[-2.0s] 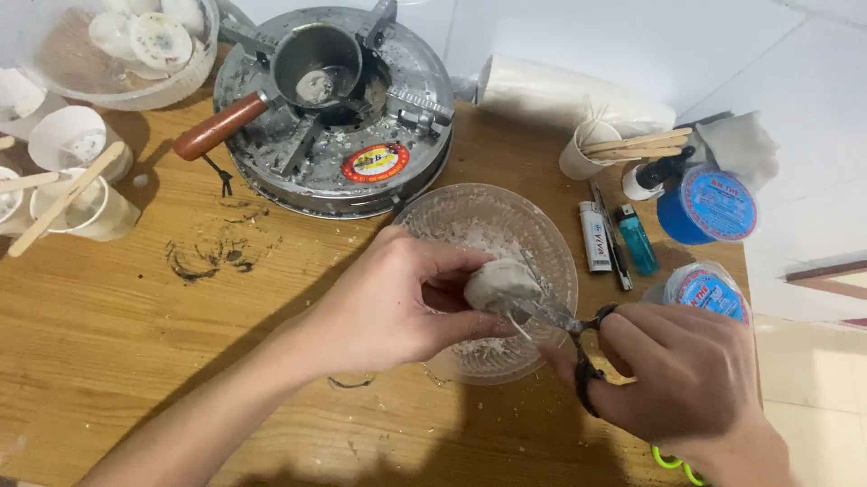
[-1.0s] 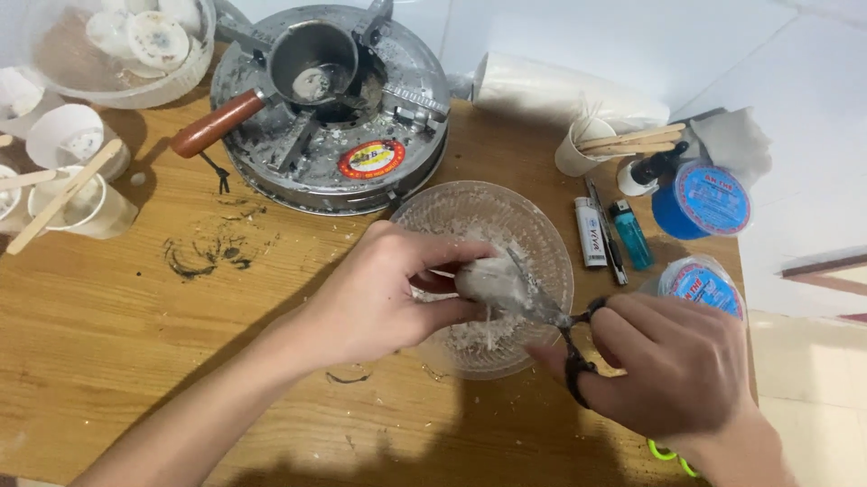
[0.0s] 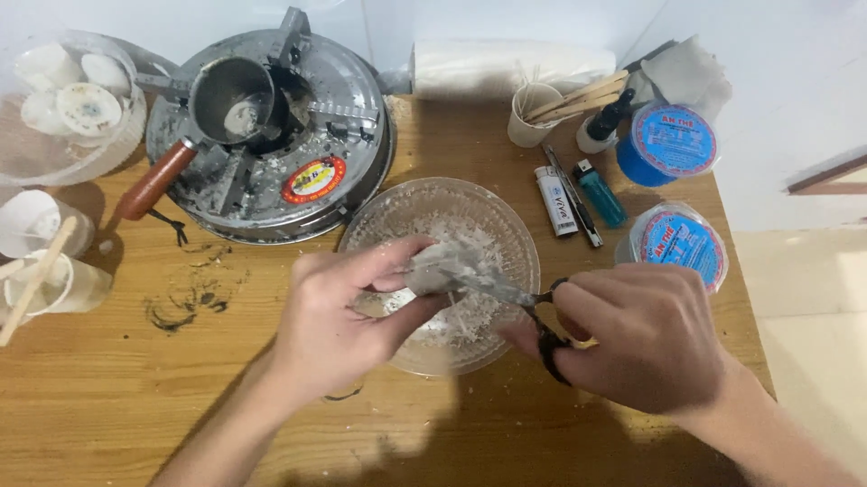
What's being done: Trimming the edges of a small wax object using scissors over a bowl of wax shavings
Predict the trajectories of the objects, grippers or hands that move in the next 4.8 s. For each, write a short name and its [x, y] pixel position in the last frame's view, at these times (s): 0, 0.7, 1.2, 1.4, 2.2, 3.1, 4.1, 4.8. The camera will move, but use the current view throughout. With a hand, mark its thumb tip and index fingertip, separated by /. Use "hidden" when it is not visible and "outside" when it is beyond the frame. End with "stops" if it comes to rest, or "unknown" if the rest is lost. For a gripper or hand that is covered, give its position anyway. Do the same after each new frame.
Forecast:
small grey-white wax candle: [439, 269] [433, 271] [436, 267] [430, 262] [428, 262] [425, 259] stops
black-handled scissors: [515, 295] [512, 319] [502, 303] [507, 301] [504, 300] stops
left hand: [445, 294]/[436, 250] [432, 290]/[412, 248] [421, 280]/[412, 244] [421, 275]/[409, 240] [411, 273]/[406, 241] [408, 270]/[403, 240] [406, 268]/[396, 244] [399, 268]/[396, 238]
right hand: [507, 320]/[597, 337] [490, 377]/[588, 385] [487, 354]/[573, 348] [490, 349]/[582, 353] [468, 372]/[580, 346] [478, 345]/[584, 341] [464, 356]/[564, 335] [462, 362]/[570, 340]

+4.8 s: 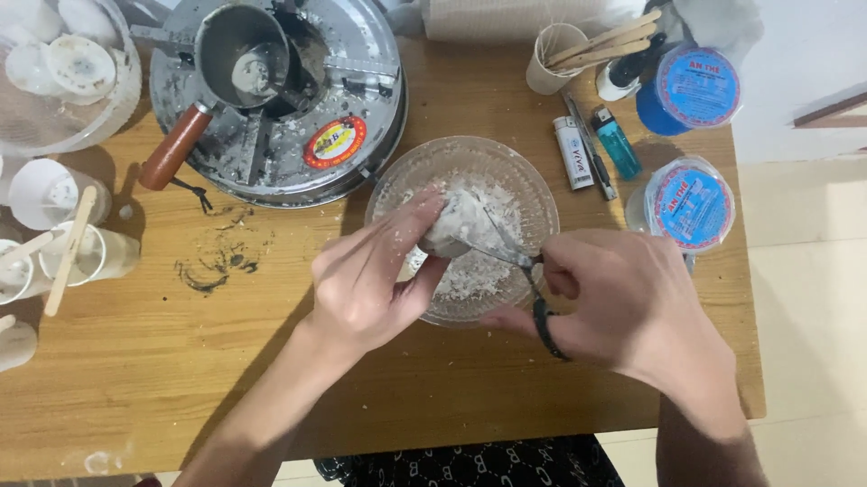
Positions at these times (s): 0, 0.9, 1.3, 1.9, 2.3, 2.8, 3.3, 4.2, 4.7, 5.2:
small grey-white wax candle: [451, 227] [441, 217] [454, 231] [453, 230] [451, 226] [447, 225] [452, 226] [442, 212] [432, 208] [435, 208]
left hand: [430, 237]/[431, 212] [424, 224]/[419, 201] [451, 237]/[437, 224] [451, 238]/[437, 213] [443, 237]/[427, 215] [432, 234]/[425, 209] [427, 235]/[429, 210] [434, 229]/[415, 195] [427, 221]/[405, 200] [433, 223]/[414, 196]
right hand: [487, 318]/[588, 298] [489, 289]/[579, 298] [487, 300]/[571, 288] [481, 311]/[567, 292] [488, 324]/[582, 298] [495, 305]/[588, 299] [498, 300]/[596, 297] [495, 296]/[594, 287] [492, 283]/[576, 288] [481, 291]/[567, 291]

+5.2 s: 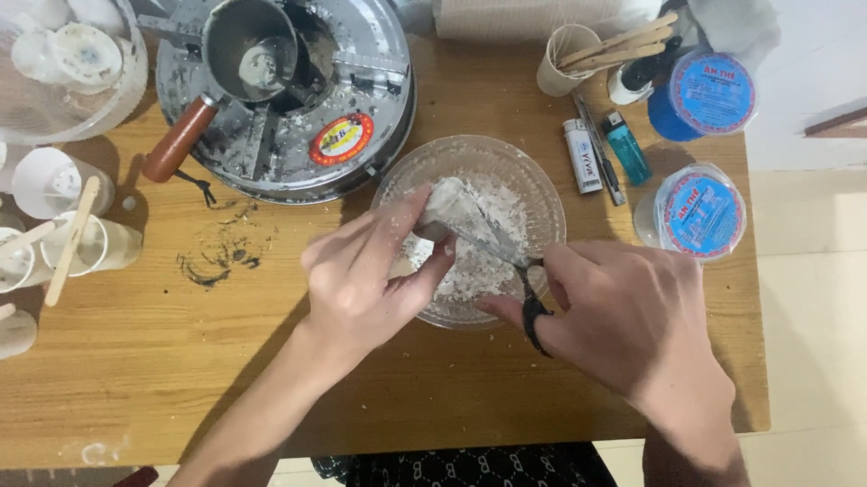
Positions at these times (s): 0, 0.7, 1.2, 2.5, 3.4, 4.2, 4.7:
small grey-white wax candle: [443, 211] [439, 203] [450, 214] [463, 223] [456, 218] stops
left hand: [440, 226]/[423, 199] [430, 216]/[422, 188] [436, 230]/[430, 204] [447, 236]/[448, 216] [432, 228]/[436, 205] [442, 232]/[447, 209] [424, 230]/[440, 208]
right hand: [486, 297]/[574, 300] [496, 295]/[589, 306] [492, 298]/[592, 299] [474, 314]/[572, 293] [478, 317]/[585, 310] [488, 286]/[580, 309] [483, 306]/[571, 289]

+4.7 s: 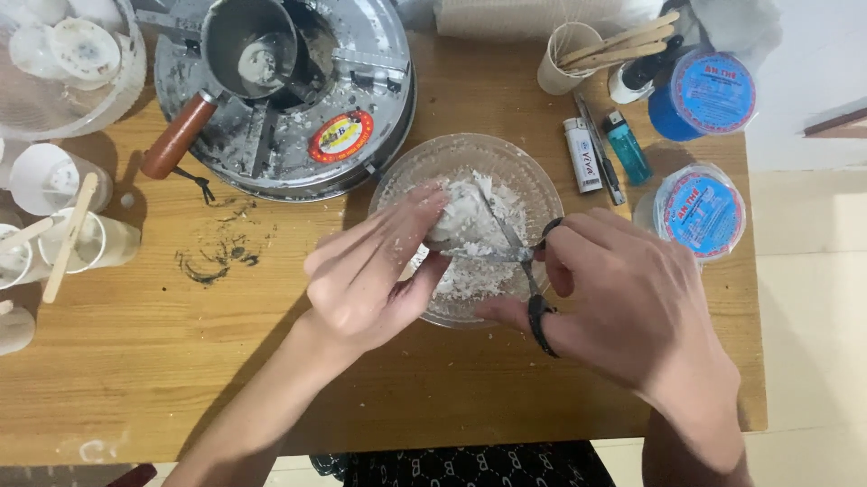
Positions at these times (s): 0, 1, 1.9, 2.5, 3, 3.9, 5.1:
small grey-white wax candle: [457, 216] [455, 214] [467, 238] [465, 238] [462, 238] [463, 233] [457, 222]
black-handled scissors: [522, 254] [550, 241] [546, 243] [550, 248] [545, 251] [536, 255] [528, 245]
left hand: [423, 229]/[439, 206] [457, 243]/[435, 191] [447, 253]/[448, 212] [446, 255]/[448, 211] [449, 257]/[453, 217] [460, 256]/[452, 215] [448, 239]/[443, 207]
right hand: [482, 305]/[570, 287] [508, 284]/[602, 263] [531, 280]/[627, 266] [537, 281]/[620, 268] [530, 285]/[615, 274] [514, 295]/[601, 275] [503, 294]/[588, 272]

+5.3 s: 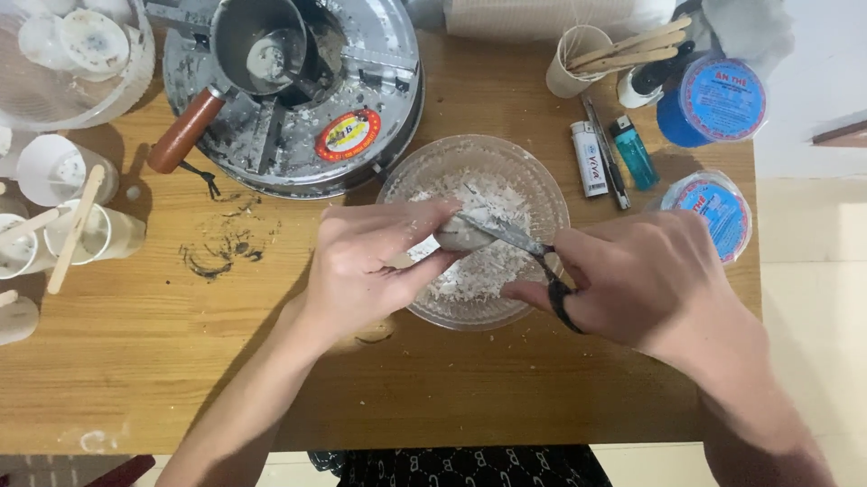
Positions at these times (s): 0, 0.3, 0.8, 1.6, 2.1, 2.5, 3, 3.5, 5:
black-handled scissors: [535, 249] [539, 248] [542, 256] [540, 251] [535, 249] [537, 249] [538, 252] [550, 249] [540, 269]
left hand: [459, 244]/[451, 219] [460, 245]/[452, 219] [458, 248]/[460, 223] [452, 243]/[453, 214] [459, 243]/[458, 219] [449, 240]/[456, 214] [447, 234]/[453, 215] [443, 230]/[452, 211] [435, 238]/[454, 213]
right hand: [512, 285]/[600, 275] [520, 285]/[611, 282] [525, 292]/[613, 284] [517, 288]/[601, 273] [505, 303]/[603, 281] [516, 285]/[601, 284] [510, 305]/[601, 289] [517, 316]/[607, 295] [503, 307]/[611, 309]

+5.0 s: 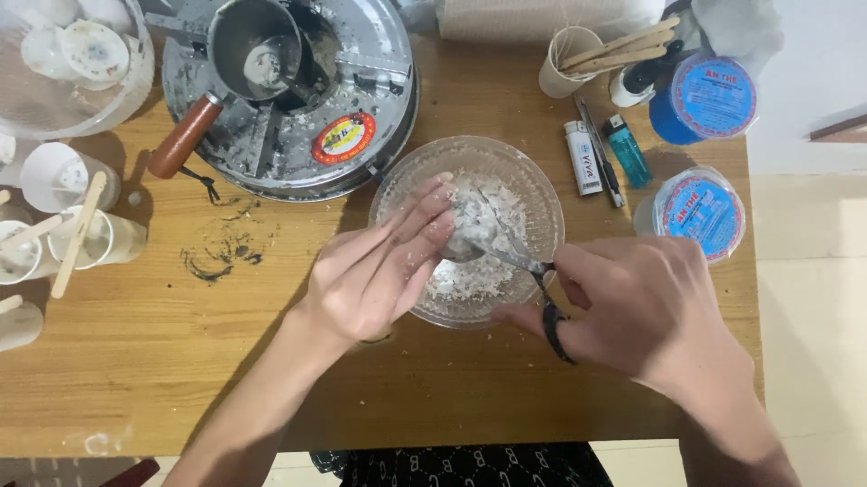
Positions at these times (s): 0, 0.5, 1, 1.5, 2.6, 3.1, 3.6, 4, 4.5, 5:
small grey-white wax candle: [469, 227] [464, 227] [465, 226] [459, 224] [464, 225] [468, 226] [465, 214] [460, 201] [475, 225] [465, 230]
black-handled scissors: [534, 266] [537, 266] [542, 267] [532, 259] [527, 278] [538, 283] [561, 269] [575, 240] [552, 245] [541, 258]
left hand: [428, 237]/[445, 212] [428, 250]/[447, 214] [433, 254]/[443, 220] [428, 234]/[438, 209] [442, 242]/[438, 221] [438, 258]/[439, 222] [461, 248]/[442, 206] [450, 232]/[445, 166] [453, 252]/[464, 192] [450, 251]/[454, 205]
right hand: [498, 304]/[604, 305] [501, 322]/[601, 308] [513, 315]/[605, 298] [506, 300]/[598, 301] [486, 335]/[573, 321] [501, 324]/[597, 312] [515, 331]/[606, 313] [542, 283]/[623, 263] [507, 280]/[605, 264] [513, 303]/[600, 285]

